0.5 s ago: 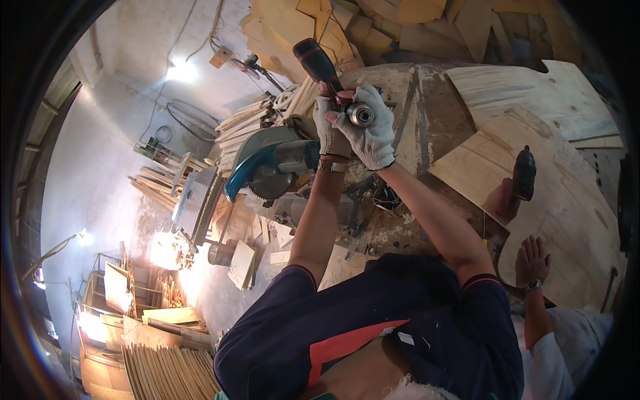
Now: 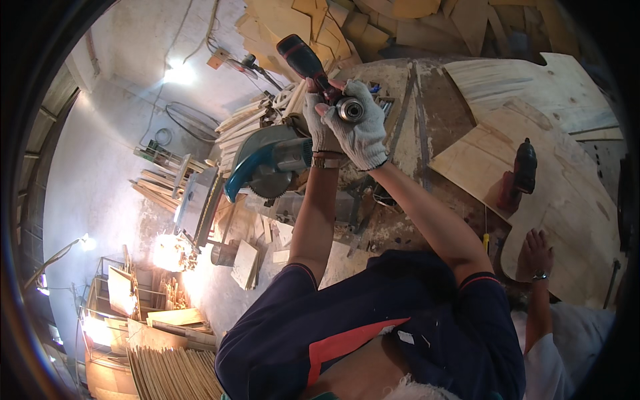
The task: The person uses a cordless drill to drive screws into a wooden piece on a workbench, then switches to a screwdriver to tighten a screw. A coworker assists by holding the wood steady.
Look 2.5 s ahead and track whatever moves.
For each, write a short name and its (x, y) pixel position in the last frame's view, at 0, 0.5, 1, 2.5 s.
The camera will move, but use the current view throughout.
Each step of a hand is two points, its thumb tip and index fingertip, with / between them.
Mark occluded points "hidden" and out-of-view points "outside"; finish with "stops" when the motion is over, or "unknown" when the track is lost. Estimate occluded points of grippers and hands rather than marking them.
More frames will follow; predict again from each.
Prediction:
red and black cordless drill: (324, 85) (324, 80) (332, 89) (392, 127)
left hand: (304, 84)/(325, 82) (305, 79)/(326, 75) (315, 87)/(326, 84) (367, 119)/(404, 132)
right hand: (316, 111)/(332, 84) (321, 115)/(333, 75) (342, 121)/(355, 88) (412, 177)/(432, 149)

